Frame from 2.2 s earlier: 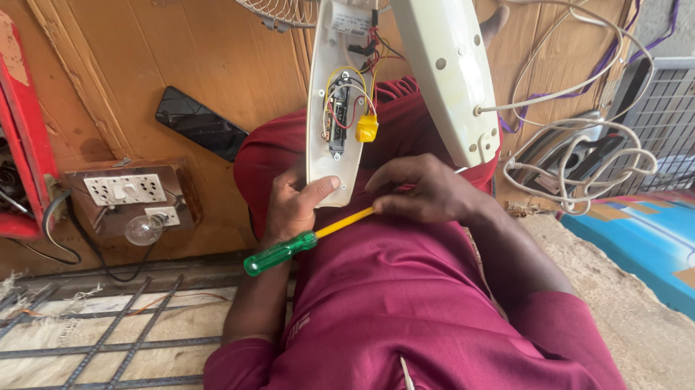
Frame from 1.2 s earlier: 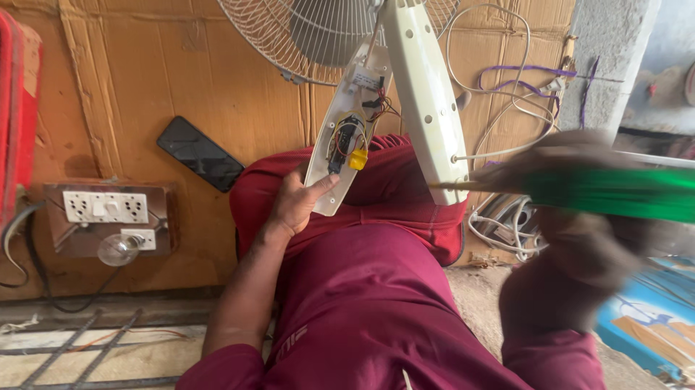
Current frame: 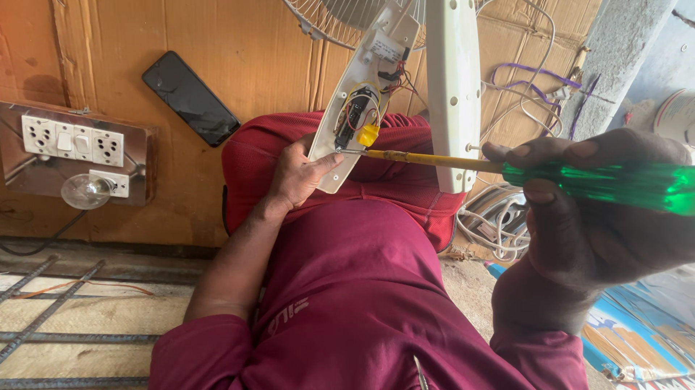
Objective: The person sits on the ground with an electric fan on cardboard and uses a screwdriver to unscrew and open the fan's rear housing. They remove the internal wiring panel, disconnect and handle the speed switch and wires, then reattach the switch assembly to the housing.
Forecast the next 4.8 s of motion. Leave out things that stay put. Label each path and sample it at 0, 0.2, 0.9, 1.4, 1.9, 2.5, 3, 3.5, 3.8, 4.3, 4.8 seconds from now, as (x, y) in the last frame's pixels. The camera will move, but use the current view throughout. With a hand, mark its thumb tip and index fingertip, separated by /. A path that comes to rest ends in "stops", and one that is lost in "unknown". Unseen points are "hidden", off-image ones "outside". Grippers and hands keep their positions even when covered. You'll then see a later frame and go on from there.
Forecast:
screwdriver with green handle and yellow shaft: (516, 170) (516, 171) (440, 202) (462, 181) hidden hidden (433, 189) (478, 151) (496, 144) (496, 149) (500, 154)
cream fan control panel with speed switch and wires: (362, 95) (362, 97) (364, 96) (358, 102) (333, 81) (341, 61) (348, 99) (359, 99) (361, 98) (366, 100) (367, 99)
left hand: (339, 155)/(339, 141) (339, 155)/(339, 141) (341, 152)/(341, 138) (331, 149)/(335, 139) (295, 140)/(301, 116) (290, 136)/(292, 116) (320, 154)/(325, 135) (328, 160)/(336, 138) (329, 165)/(337, 137) stops
right hand: (547, 169)/(599, 153) (525, 171)/(587, 159) (655, 302)/(593, 264) (590, 226)/(534, 188) (384, 215)/(339, 212) (376, 178)/(344, 169) (535, 174)/(517, 172) (424, 157)/(466, 108) (423, 148)/(457, 112) (442, 156)/(485, 116) (447, 165)/(460, 147)

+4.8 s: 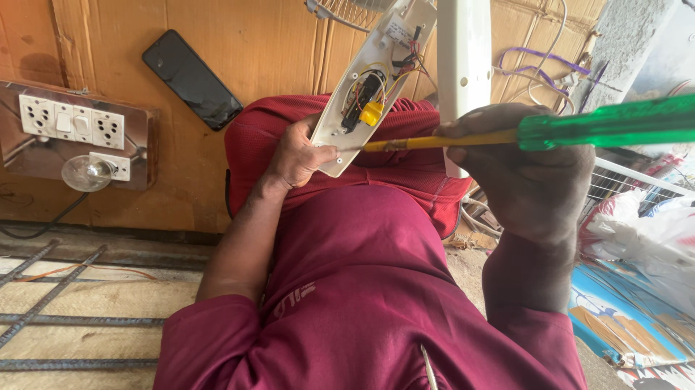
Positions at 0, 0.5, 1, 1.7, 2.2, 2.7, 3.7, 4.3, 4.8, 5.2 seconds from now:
screwdriver with green handle and yellow shaft: (510, 136) (583, 106) (574, 68) (576, 61) (558, 99) (560, 75) (470, 169) (419, 159) (445, 180) (439, 180)
left hand: (335, 152)/(344, 122) (342, 144)/(346, 118) (346, 138)/(347, 119) (345, 140)/(345, 122) (345, 138)/(345, 121) (344, 137)/(344, 120) (346, 140)/(345, 121) (350, 141)/(347, 118) stops
right hand: (455, 149)/(469, 129) (688, 124)/(654, 99) (641, 82)/(687, 57) (632, 78)/(671, 57) (592, 116)/(633, 97) (589, 93)/outside (419, 106)/(433, 75) (383, 108)/(386, 100) (380, 171)/(367, 143) (375, 173)/(364, 135)

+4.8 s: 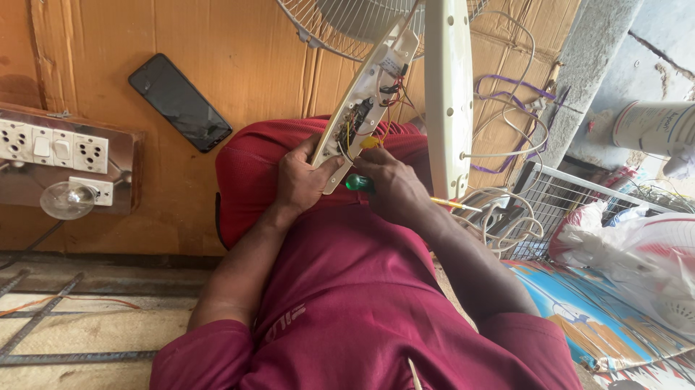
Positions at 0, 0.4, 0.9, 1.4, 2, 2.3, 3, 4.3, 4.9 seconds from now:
screwdriver with green handle and yellow shaft: (432, 199) (427, 201) (429, 200) (395, 179) (432, 182) (379, 199) (379, 193) stops
cream fan control panel with speed switch and wires: (364, 106) (363, 104) (365, 103) (366, 104) (364, 110) (362, 109) (358, 116) (343, 128) (364, 129)
left hand: (340, 158)/(337, 139) (342, 160)/(336, 138) (338, 170)/(338, 140) (330, 157)/(337, 138) (316, 129)/(355, 135) (311, 129)/(349, 133) (327, 160)/(330, 151) (321, 205)/(327, 165) (361, 226)/(318, 151)
right hand: (367, 189)/(353, 162) (362, 190)/(350, 154) (367, 186)/(354, 154) (375, 179)/(369, 152) (401, 198)/(402, 170) (388, 190)/(376, 182) (360, 132)/(331, 137) (343, 78)/(330, 67) (356, 92)/(341, 86)

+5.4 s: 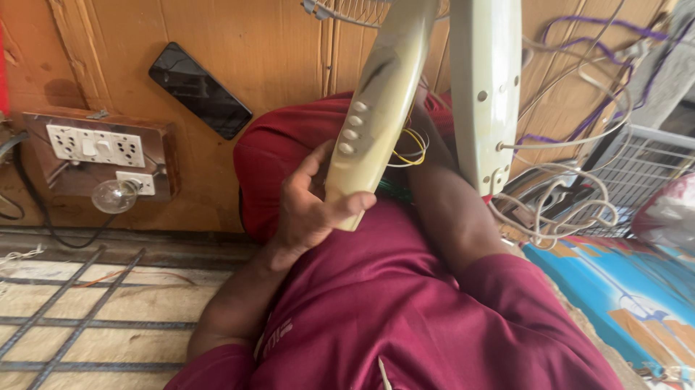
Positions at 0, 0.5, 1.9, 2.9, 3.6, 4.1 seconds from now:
cream fan control panel with speed switch and wires: (378, 114) (347, 114) (395, 102) (359, 107) (362, 104) (387, 98)
left hand: (362, 198)/(344, 142) (305, 173)/(331, 152) (392, 214)/(343, 134) (326, 188)/(349, 165) (344, 202)/(356, 165) (379, 200)/(332, 131)
right hand: (387, 48)/(366, 46) (378, 171)/(377, 168) (420, 163)/(409, 151) (374, 148)/(371, 137) (402, 144)/(400, 143) (415, 142)/(410, 140)

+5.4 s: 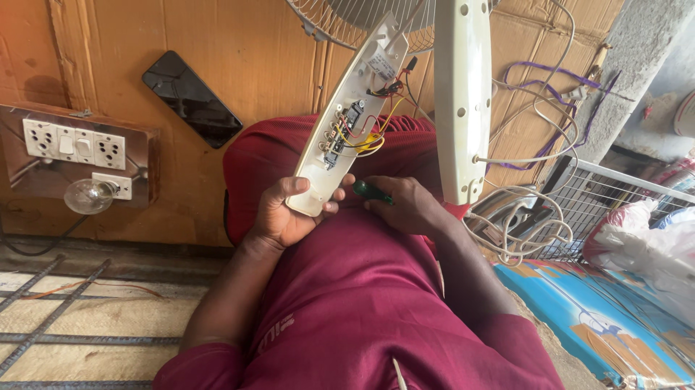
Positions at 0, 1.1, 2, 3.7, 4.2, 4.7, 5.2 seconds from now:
screwdriver with green handle and yellow shaft: (380, 195) (614, 188) (572, 130) hidden (508, 118) (579, 136) (566, 129)
cream fan control panel with speed switch and wires: (350, 117) (353, 113) (354, 115) (364, 129) (372, 124) (348, 122) (361, 98)
left hand: (302, 183)/(338, 159) (290, 150)/(337, 142) (292, 154)/(339, 144) (315, 153)/(350, 133) (359, 118)/(383, 131) (342, 142)/(353, 136) (340, 151)/(354, 124)
right hand: (369, 207)/(364, 182) outside (674, 148)/outside (363, 162)/(357, 155) (624, 129)/(601, 119) outside outside

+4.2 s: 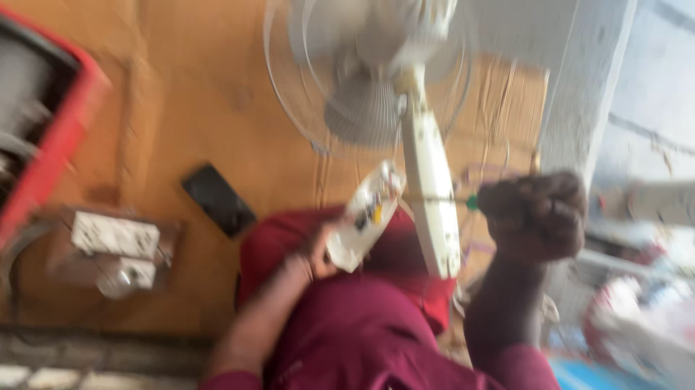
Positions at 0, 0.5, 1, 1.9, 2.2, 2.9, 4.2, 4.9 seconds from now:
screwdriver with green handle and yellow shaft: (467, 202) (518, 208) (518, 210) (500, 209) (486, 191) (459, 190) (443, 168) (461, 160)
cream fan control panel with speed switch and wires: (365, 217) (344, 216) (354, 196) (358, 198) (353, 200) (349, 198) stops
left hand: (353, 212)/(374, 223) (340, 232)/(348, 228) (337, 240)/(349, 218) (344, 247)/(354, 223) (344, 236)/(358, 219) (340, 225)/(354, 206) stops
right hand: (554, 207)/(535, 200) (659, 230)/(646, 217) (692, 264)/(665, 257) (684, 228)/(643, 205) (625, 191)/(598, 159) (558, 185)/(522, 176) (427, 179)/(439, 158) (432, 173)/(447, 151)

